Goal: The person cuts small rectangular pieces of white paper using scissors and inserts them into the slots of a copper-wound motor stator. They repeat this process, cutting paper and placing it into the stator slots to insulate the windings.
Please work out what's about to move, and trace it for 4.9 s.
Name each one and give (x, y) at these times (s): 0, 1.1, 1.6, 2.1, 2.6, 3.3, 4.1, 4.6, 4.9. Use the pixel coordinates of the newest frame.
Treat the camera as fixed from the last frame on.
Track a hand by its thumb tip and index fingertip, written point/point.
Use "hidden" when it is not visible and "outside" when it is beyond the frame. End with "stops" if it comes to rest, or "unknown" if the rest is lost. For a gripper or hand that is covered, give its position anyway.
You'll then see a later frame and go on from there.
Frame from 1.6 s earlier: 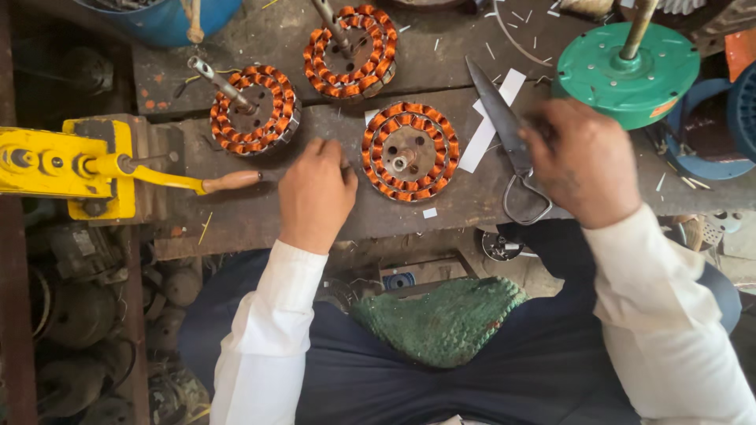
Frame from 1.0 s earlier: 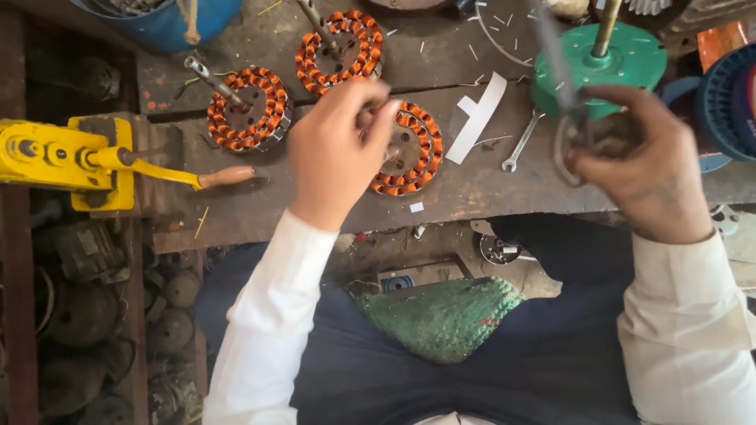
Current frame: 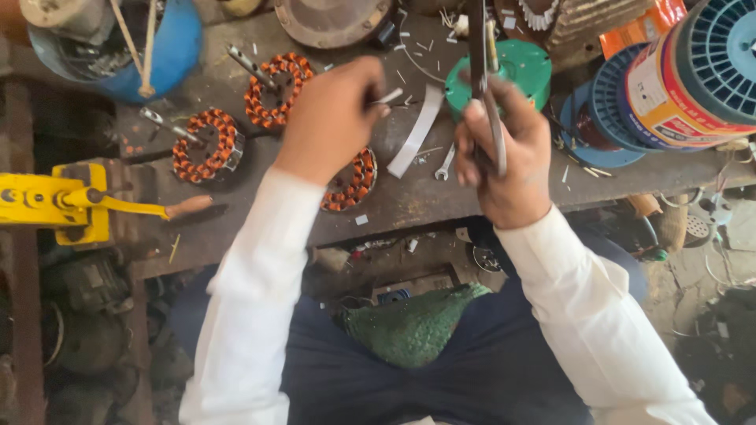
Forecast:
large metal scissors: (482, 77) (385, 202) (398, 203) (422, 155) (360, 193) (361, 195) (359, 194) (360, 199) (363, 200)
small white paper piece: (389, 97) (355, 148) (366, 150) (308, 147) (301, 148) (296, 150) (298, 148) stops
left hand: (381, 109)/(370, 90) (333, 161)/(330, 145) (347, 161)/(345, 147) (305, 152)/(304, 131) (290, 157)/(283, 138) (281, 161)/(281, 143) (285, 156)/(284, 142) stops
right hand: (472, 112)/(466, 78) (374, 269)/(372, 222) (386, 265)/(384, 225) (415, 205)/(438, 165) (368, 246)/(361, 209) (364, 266)/(357, 224) (355, 260)/(356, 213) (358, 271)/(356, 220) (364, 269)/(355, 222)

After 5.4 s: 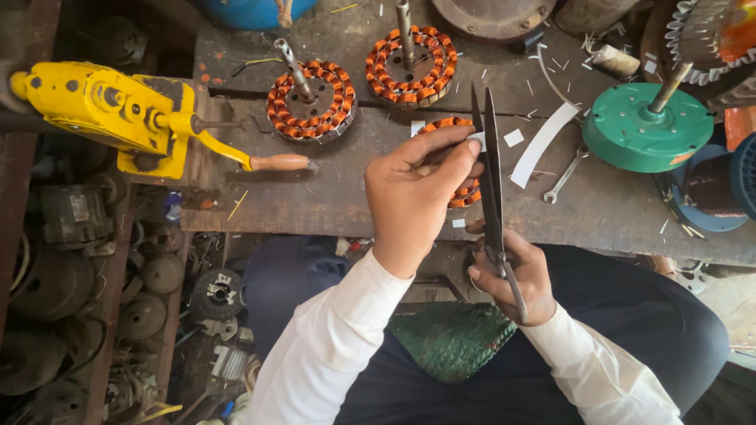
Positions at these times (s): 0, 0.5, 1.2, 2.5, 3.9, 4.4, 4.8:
large metal scissors: (493, 207) (566, 153) (532, 87) stops
small white paper piece: (477, 142) (447, 145) (484, 123) (485, 116) (481, 117) (475, 127) (504, 105)
left hand: (470, 148)/(470, 129) (452, 148)/(458, 120) (468, 133)/(463, 123) (473, 114)/(472, 108) (471, 118)/(473, 107) (463, 119)/(463, 115) (454, 107)/(452, 99)
right hand: (471, 275)/(470, 231) (545, 208)/(588, 170) (495, 169)/(506, 130) (489, 126)/(498, 109) (497, 126)/(498, 114) (484, 134)/(488, 125) (506, 112)/(522, 97)

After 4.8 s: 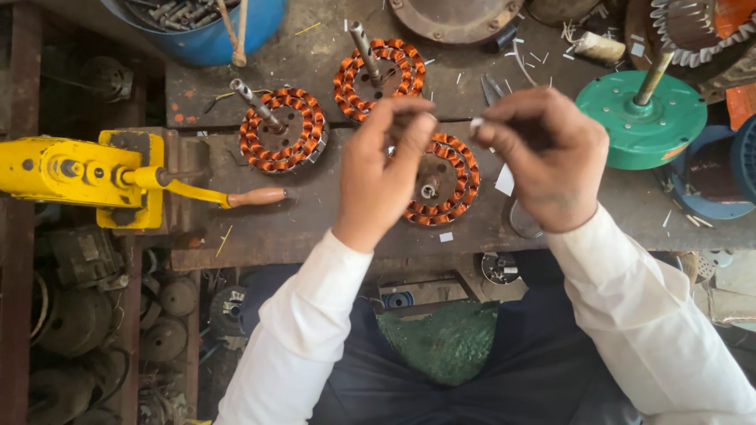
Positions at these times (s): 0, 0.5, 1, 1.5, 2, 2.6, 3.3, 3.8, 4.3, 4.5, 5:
small white paper piece: (476, 123) (457, 154) (473, 203) (467, 205) (459, 202) (470, 200) (459, 222) (449, 210) (446, 212) (447, 207) (447, 214)
copper-wound stator with shaft: (436, 179) (436, 179) (432, 202) (440, 202) (438, 185) (439, 193) (426, 182) (425, 180) (423, 187) (421, 184) (424, 181)
left hand: (427, 128)/(426, 118) (403, 141)/(398, 140) (422, 216)/(398, 184) (459, 227)/(422, 206) (432, 205)/(423, 187) (434, 215)/(438, 200) (423, 215)/(422, 173) (417, 207)/(423, 166) (417, 206)/(421, 163) (416, 192)/(403, 175) (421, 203)/(414, 190)
right hand: (480, 130)/(494, 113) (462, 157)/(462, 153) (481, 202)/(485, 192) (477, 207)/(482, 199) (466, 205)/(471, 200) (473, 203)/(484, 195) (465, 229)/(475, 219) (451, 210)/(448, 191) (453, 213)/(444, 194) (453, 210)/(443, 189) (453, 216)/(443, 191)

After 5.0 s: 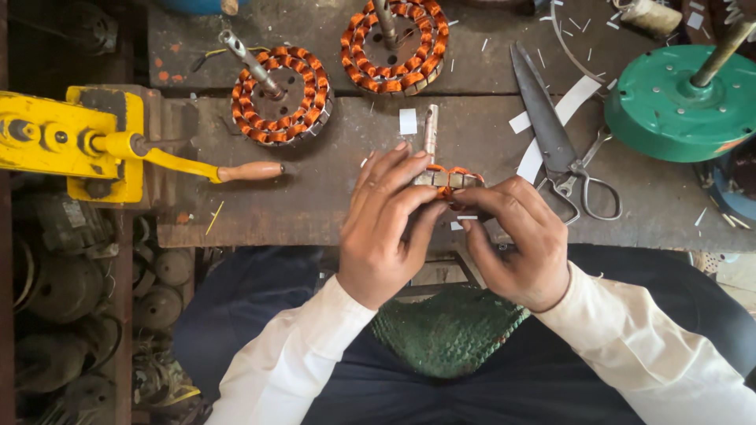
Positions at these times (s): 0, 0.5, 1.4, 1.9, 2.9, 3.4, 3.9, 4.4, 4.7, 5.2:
small white paper piece: (467, 217) (468, 220) (458, 222) (457, 215) (452, 196) (450, 196) (451, 197) (451, 196) (450, 199) hidden
copper-wound stator with shaft: (444, 184) (444, 191) (444, 203) (446, 199) (444, 186) (444, 185) (446, 187) (443, 185) (442, 190) (438, 207)
left hand: (437, 204)/(430, 191) (421, 205)/(434, 198) (430, 221)/(438, 220) (432, 226)/(441, 217) (449, 208)/(434, 195) (450, 203)/(432, 198) (447, 204)/(432, 198) (451, 200)/(436, 199) (450, 202)/(434, 204) (438, 223)/(415, 211)
right hand: (472, 218)/(464, 192) (473, 221)/(470, 200) (468, 233)/(471, 223) (471, 227)/(470, 218) (468, 211)/(480, 174) (461, 210)/(472, 179) (461, 213)/(472, 177) (462, 203)/(476, 184) (461, 206)/(479, 194) (451, 225)/(478, 203)

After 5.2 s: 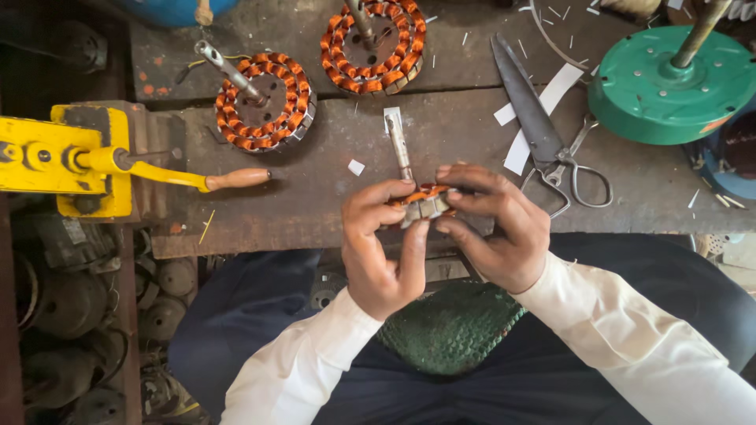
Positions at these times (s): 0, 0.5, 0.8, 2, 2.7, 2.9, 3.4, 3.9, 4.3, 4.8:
copper-wound stator with shaft: (422, 205) (417, 226) (413, 228) (400, 229) (468, 95) (495, 93) (567, 103) (451, 130) (348, 58) (360, 52)
copper-wound stator with shaft: (373, 45) (373, 45) (373, 45) (373, 45) (373, 45) (373, 45) (400, 57) (227, 113) (180, 131) (219, 134)
left hand: (423, 221)/(397, 210) (433, 258)/(414, 252) (431, 266)/(412, 258) (351, 201)/(329, 178) (334, 151)/(320, 134) (353, 126)/(335, 112) (390, 7)/outside (85, 125)/(128, 79) (32, 168)/(85, 116) (133, 119)/(151, 84)
right hand: (436, 223)/(461, 199) (438, 259)/(467, 236) (436, 266)/(460, 233) (425, 251)/(417, 214) (487, 126)/(477, 93) (507, 122)/(501, 89) (557, 113)/(595, 91) (469, 151)/(464, 109) (371, 88)/(351, 66) (482, 156)/(488, 145)

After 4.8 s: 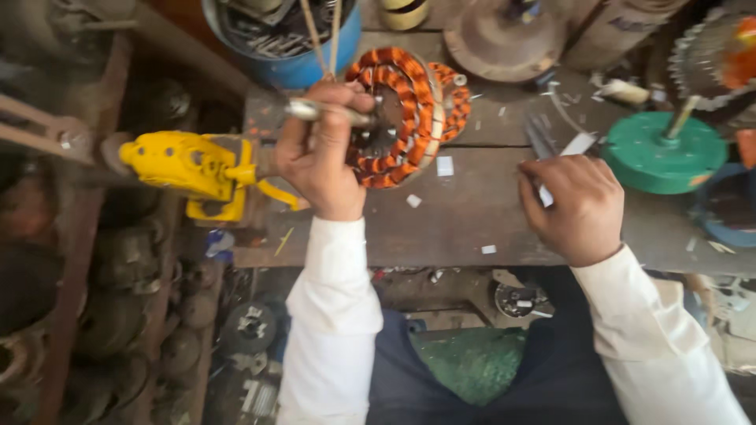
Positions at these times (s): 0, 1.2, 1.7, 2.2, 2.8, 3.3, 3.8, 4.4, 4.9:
copper-wound stator with shaft: (392, 118) (509, 233) (475, 224) (471, 227) (476, 225) (490, 181) (533, 181) (537, 179) (547, 179)
left hand: (343, 105)/(343, 91) (461, 178)/(481, 191) (439, 169)/(476, 180) (448, 172)/(488, 185) (475, 211)/(494, 195) (426, 176)/(461, 162) (501, 181)/(487, 176) (550, 203)/(498, 157) (528, 191)/(501, 159)
right hand: (522, 173)/(527, 165) (575, 172)/(514, 176) (646, 179)/(562, 158) (665, 177)/(583, 163) (640, 158)/(577, 152) (529, 180)/(513, 134) (580, 145)/(532, 144) (582, 156)/(535, 155) (586, 152)/(540, 152)

